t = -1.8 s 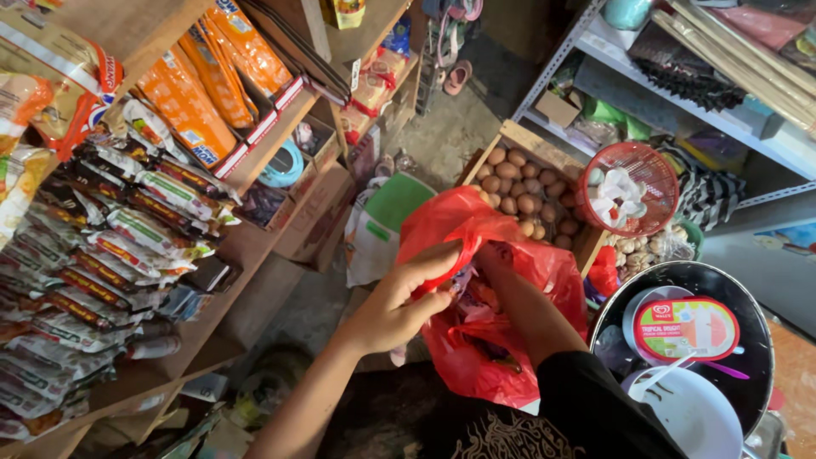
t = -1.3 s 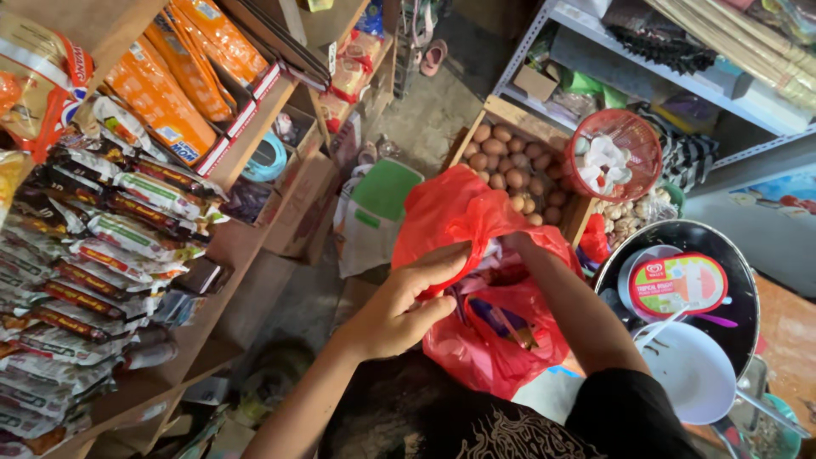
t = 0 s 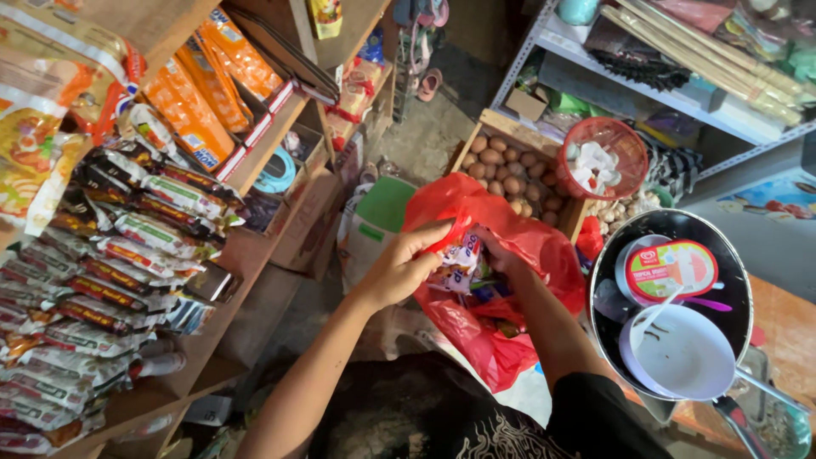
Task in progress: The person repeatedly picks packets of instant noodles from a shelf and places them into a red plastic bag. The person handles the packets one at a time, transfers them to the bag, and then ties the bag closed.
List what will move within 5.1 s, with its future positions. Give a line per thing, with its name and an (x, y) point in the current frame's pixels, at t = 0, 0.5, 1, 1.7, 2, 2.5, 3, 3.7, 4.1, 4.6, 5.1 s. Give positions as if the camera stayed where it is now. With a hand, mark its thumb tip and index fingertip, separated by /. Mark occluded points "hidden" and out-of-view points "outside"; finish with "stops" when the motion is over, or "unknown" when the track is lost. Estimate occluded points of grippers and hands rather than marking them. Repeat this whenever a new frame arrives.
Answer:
red plastic bag: (495, 278) (472, 289) (453, 331) stops
thick bunch of Mie Sedaap noodle packets: (462, 261) (513, 274) (482, 230) (336, 305) (318, 367) (327, 377) (214, 401) outside outside hidden hidden
left hand: (439, 257)/(457, 225) (453, 215)/(460, 198) (402, 265)/(424, 227) (242, 306)/(295, 294) (295, 360)/(340, 344) (268, 389)/(314, 372) (208, 413)/(239, 369) outside/(0, 408) outside outside outside
right hand: (467, 226)/(457, 229) (556, 250)/(525, 240) (530, 215)/(496, 197) (352, 292)/(319, 253) (294, 353)/(287, 327) (302, 360)/(301, 365) (198, 407)/(170, 338) (69, 428)/outside outside outside outside

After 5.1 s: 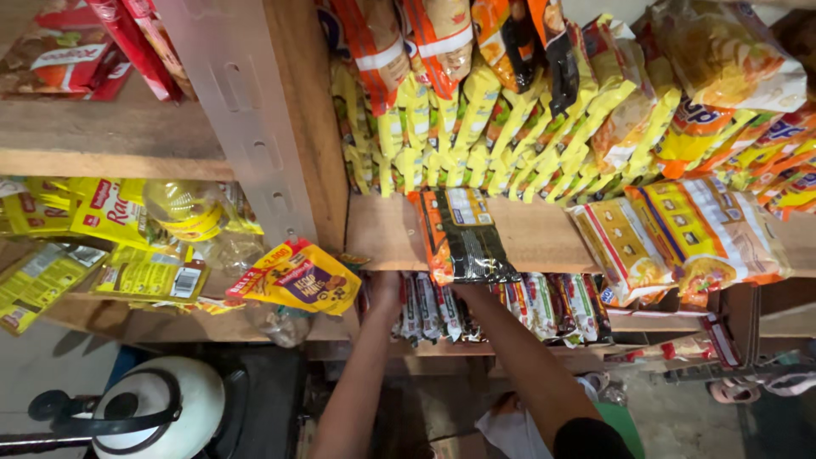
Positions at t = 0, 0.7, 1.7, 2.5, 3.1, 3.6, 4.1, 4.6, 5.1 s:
left hand: (394, 248)/(401, 247) (450, 315)/(431, 289) outside outside outside outside outside outside outside
right hand: (431, 261)/(437, 250) (462, 310)/(464, 287) outside outside outside outside outside outside outside

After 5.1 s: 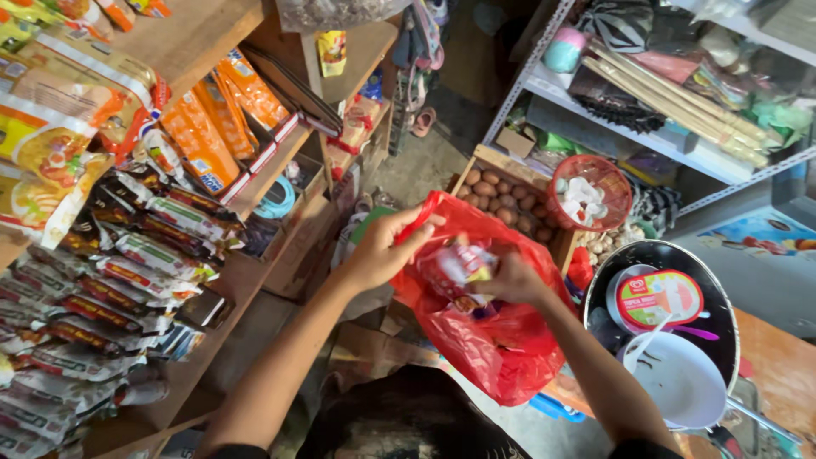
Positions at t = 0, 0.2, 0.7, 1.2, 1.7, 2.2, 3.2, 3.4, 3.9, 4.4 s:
red plastic bag: (482, 300) (478, 318) (441, 329) stops
small bunch of Mie Sedaap noodle packets: (459, 270) (526, 249) (437, 207) (302, 309) (256, 357) (282, 387) hidden hidden hidden hidden
left hand: (432, 228)/(443, 219) (432, 231)/(438, 220) (374, 238)/(374, 200) (255, 306)/(305, 285) (224, 334)/(269, 310) (247, 353)/(302, 338) (23, 451)/outside outside outside outside
right hand: (477, 293)/(481, 266) (554, 266)/(533, 240) (497, 219)/(461, 192) (307, 293)/(279, 249) (265, 336)/(240, 361) (282, 364)/(249, 325) outside outside outside outside

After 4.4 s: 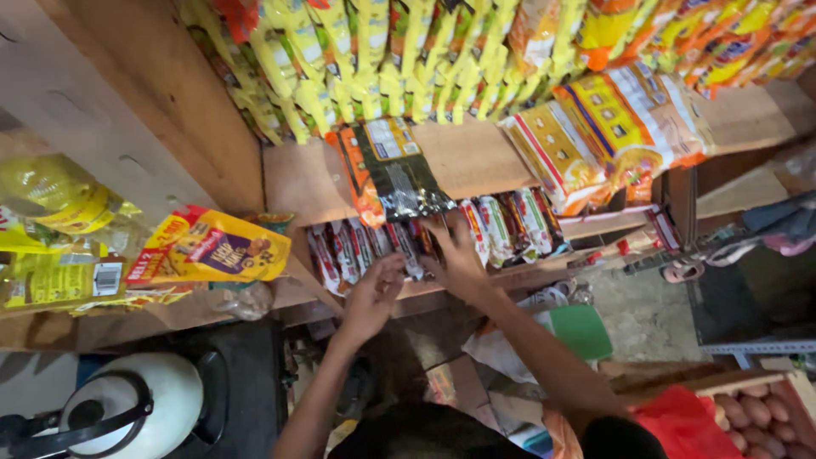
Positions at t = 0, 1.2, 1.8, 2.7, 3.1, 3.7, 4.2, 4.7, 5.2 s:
red plastic bag: (682, 427) outside outside outside outside outside outside outside outside
left hand: (401, 280)/(397, 257) outside outside outside outside outside outside outside outside
right hand: (425, 259)/(429, 224) outside outside outside outside outside outside outside outside

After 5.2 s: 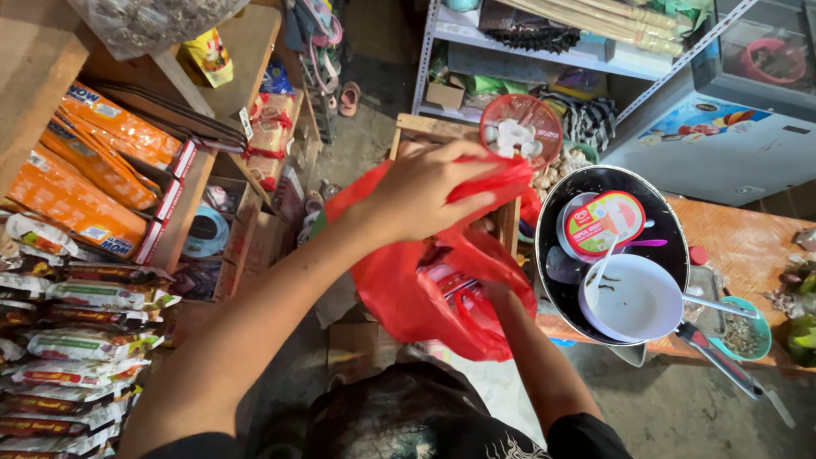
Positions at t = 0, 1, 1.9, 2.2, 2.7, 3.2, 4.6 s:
red plastic bag: (433, 268) (428, 270) (413, 332) stops
Mie Sedaap noodle packet with egg picture: hidden (563, 161) (442, 222) (437, 228) (455, 228) (417, 260) (426, 224)
white and orange Mie Sedaap noodle packet: hidden (507, 206) (382, 230) (377, 237) (368, 228) (336, 229) (353, 255)
white and red Mie Sedaap noodle packet: hidden (565, 261) (405, 297) (398, 297) (393, 285) (361, 273) (376, 309)
left hand: (486, 201)/(491, 168) (449, 218)/(457, 196) (392, 304)/(344, 233) (391, 304)/(390, 259) (384, 291)/(374, 250) (378, 271)/(345, 244) (375, 315)/(373, 274)
right hand: (447, 263)/(444, 241) (551, 231)/(545, 205) (430, 271)/(461, 240) (458, 248)/(464, 242) (475, 219)/(498, 207) (428, 265)/(455, 256) (453, 201)/(431, 203)

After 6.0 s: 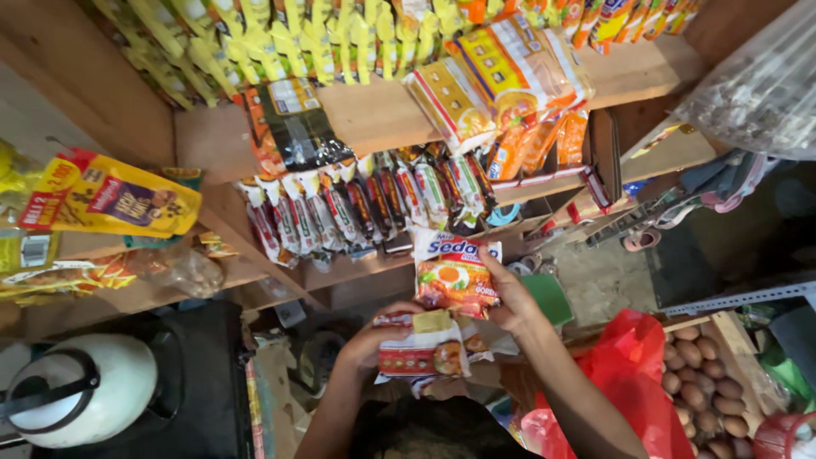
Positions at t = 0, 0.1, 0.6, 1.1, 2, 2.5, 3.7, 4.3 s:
Mie Sedaap noodle packet with egg picture: (455, 273) (450, 254) (429, 167) hidden hidden hidden hidden hidden
white and orange Mie Sedaap noodle packet: (462, 339) (440, 326) (335, 317) (298, 316) (335, 246) (383, 258) (398, 241) (392, 261)
white and red Mie Sedaap noodle packet: (418, 349) (399, 342) (295, 324) (258, 323) (298, 263) (353, 263) (332, 259) (338, 278)
left hand: (406, 334)/(419, 313) (383, 328)/(396, 306) (268, 319)/(283, 298) (232, 307)/(247, 289) (272, 260)/(281, 236) (329, 255)/(345, 241) (348, 294)/(345, 290) (345, 301)/(340, 293)
right hand: (484, 250)/(457, 259) (485, 234)/(456, 240) (446, 154)/(460, 137) (382, 129)/(402, 111) (374, 157)/(381, 133) (409, 237)/(396, 232) (417, 274)/(415, 270) (432, 283)/(432, 281)

